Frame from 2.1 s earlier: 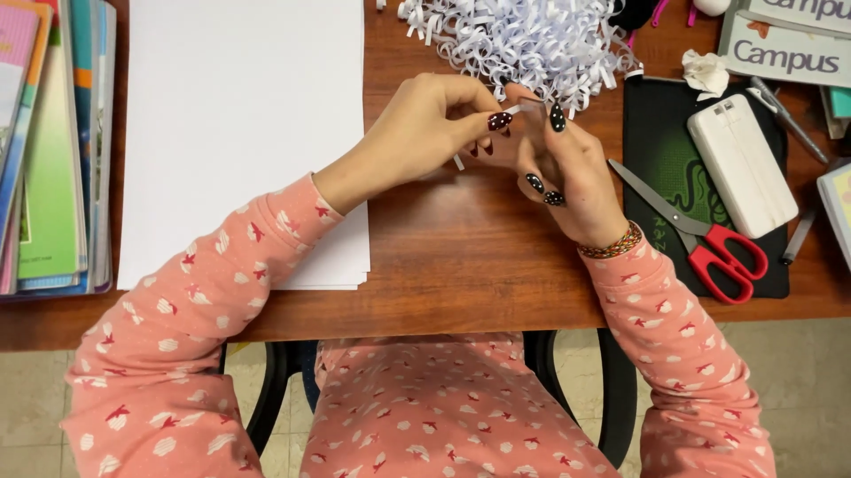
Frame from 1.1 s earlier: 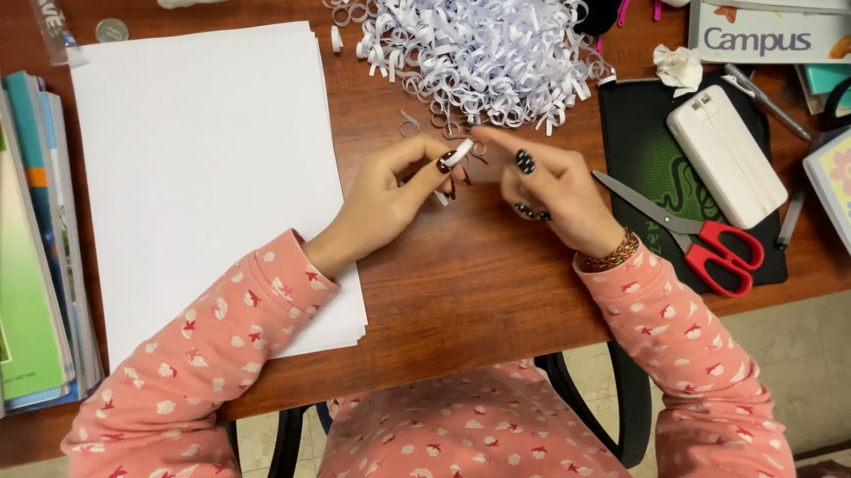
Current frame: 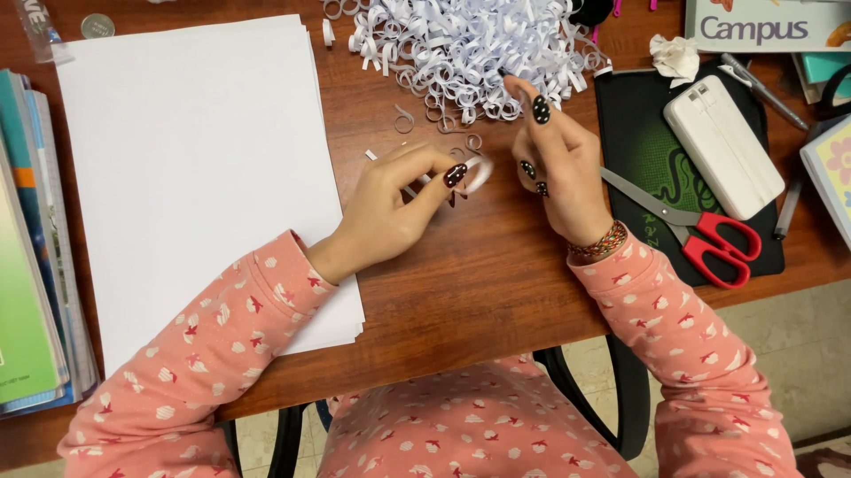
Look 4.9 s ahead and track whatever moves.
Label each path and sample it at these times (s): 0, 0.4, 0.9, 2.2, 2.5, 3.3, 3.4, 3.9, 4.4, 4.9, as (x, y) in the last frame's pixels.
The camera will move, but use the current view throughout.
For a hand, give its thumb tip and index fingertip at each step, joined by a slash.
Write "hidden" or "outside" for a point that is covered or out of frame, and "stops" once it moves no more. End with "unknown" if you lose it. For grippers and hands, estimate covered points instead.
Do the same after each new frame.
white paper strip: (481, 167) (473, 146) (467, 147) hidden hidden hidden hidden hidden hidden hidden
white paper strip: hidden (406, 147) (406, 147) (444, 226) (462, 301) (463, 319) (462, 323) (456, 165) (466, 158) (475, 146)
thin metal ruler: (525, 106) (493, 138) (480, 156) (538, 117) (536, 122) (529, 126) (530, 124) (507, 146) (499, 157) (515, 136)
left hand: (454, 172)/(463, 188) (454, 174)/(462, 191) (452, 175)/(459, 192) (474, 341)/(470, 266) (463, 369)/(480, 344) (468, 369)/(493, 345) (469, 369)/(487, 351) (445, 183)/(469, 125) (467, 168)/(454, 66) (453, 165)/(469, 125)
right hand: (536, 105)/(505, 78) (503, 142)/(474, 115) (493, 160)/(465, 128) (547, 118)/(504, 88) (543, 125)/(502, 92) (540, 127)/(496, 99) (540, 128)/(496, 98) (524, 144)/(472, 116) (510, 157)/(463, 135) (526, 137)/(480, 121)

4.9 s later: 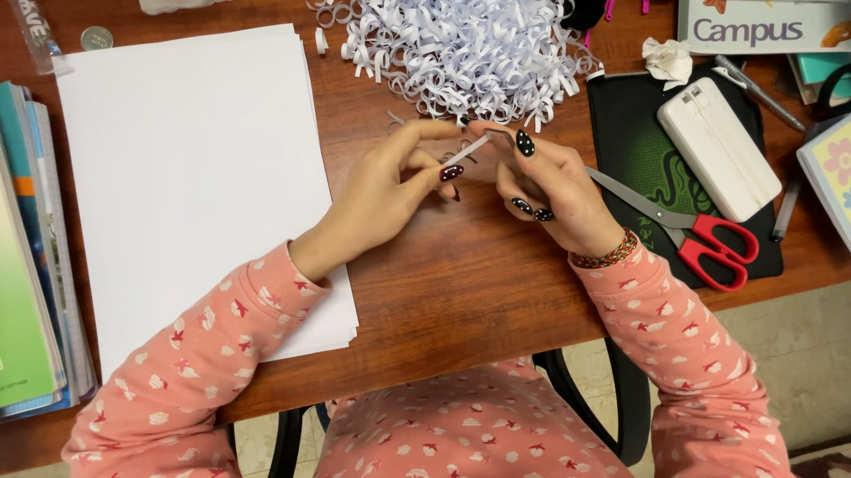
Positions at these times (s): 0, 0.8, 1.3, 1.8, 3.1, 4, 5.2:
white paper strip: (464, 153) (471, 152) (482, 157) (465, 164) (464, 161) (490, 177) (441, 141)
white paper strip: (377, 176) (377, 176) (377, 176) (377, 176) (377, 176) (377, 176) (435, 302)
thin metal ruler: (503, 143) (499, 145) (515, 132) (482, 174) (483, 175) (525, 114) (526, 132)
left hand: (442, 172)/(457, 132) (445, 170)/(456, 173) (454, 188)/(457, 198) (456, 173)/(459, 186) (458, 179)/(453, 197) (469, 191)/(462, 209) (472, 385)/(445, 308)
right hand: (513, 144)/(469, 128) (513, 145)/(464, 129) (522, 126)/(495, 103) (490, 176)/(457, 143) (497, 175)/(451, 148) (531, 116)/(495, 90) (536, 134)/(497, 98)

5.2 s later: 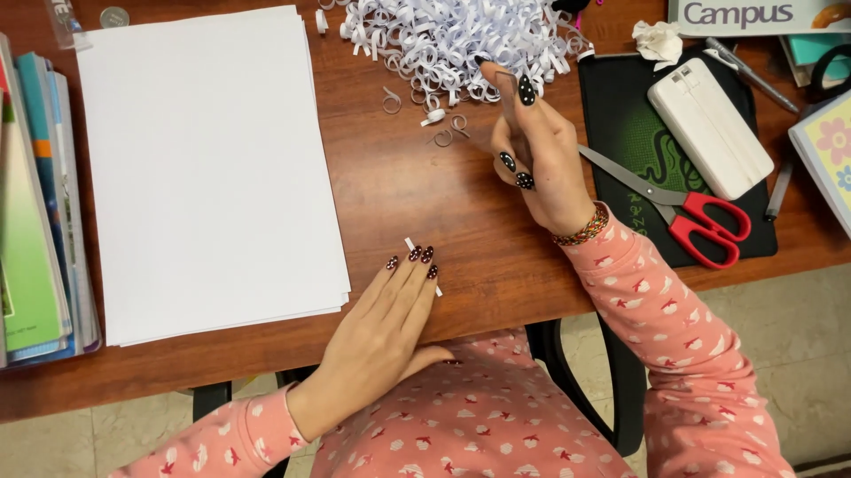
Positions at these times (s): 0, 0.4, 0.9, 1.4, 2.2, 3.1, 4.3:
white paper strip: (423, 266) (424, 297) (427, 308) (452, 128) (461, 97) (449, 125) (452, 117)
thin metal ruler: (508, 96) (505, 95) (489, 108) (472, 131) (489, 117) (459, 135) (470, 120)
left hand: (459, 352)/(432, 273) (436, 336)/(443, 301) (426, 295)/(450, 286) (448, 137)/(441, 25) (444, 135)/(458, 142) (437, 140)/(452, 155) (439, 145)/(457, 162)
right hand: (515, 94)/(481, 65) (511, 98)/(477, 72) (497, 105)/(461, 82) (483, 129)/(443, 111) (504, 110)/(462, 91) (476, 128)/(449, 107) (487, 116)/(460, 97)

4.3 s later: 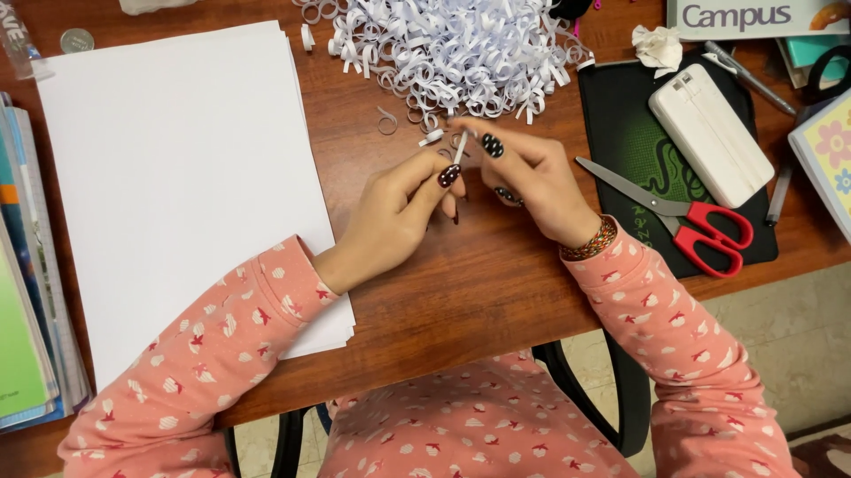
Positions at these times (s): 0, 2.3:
pile of curled white paper strips: (451, 49) (458, 21)
left hand: (444, 174)/(464, 190) outside
right hand: (494, 141)/(463, 118) (531, 86)/(557, 14)

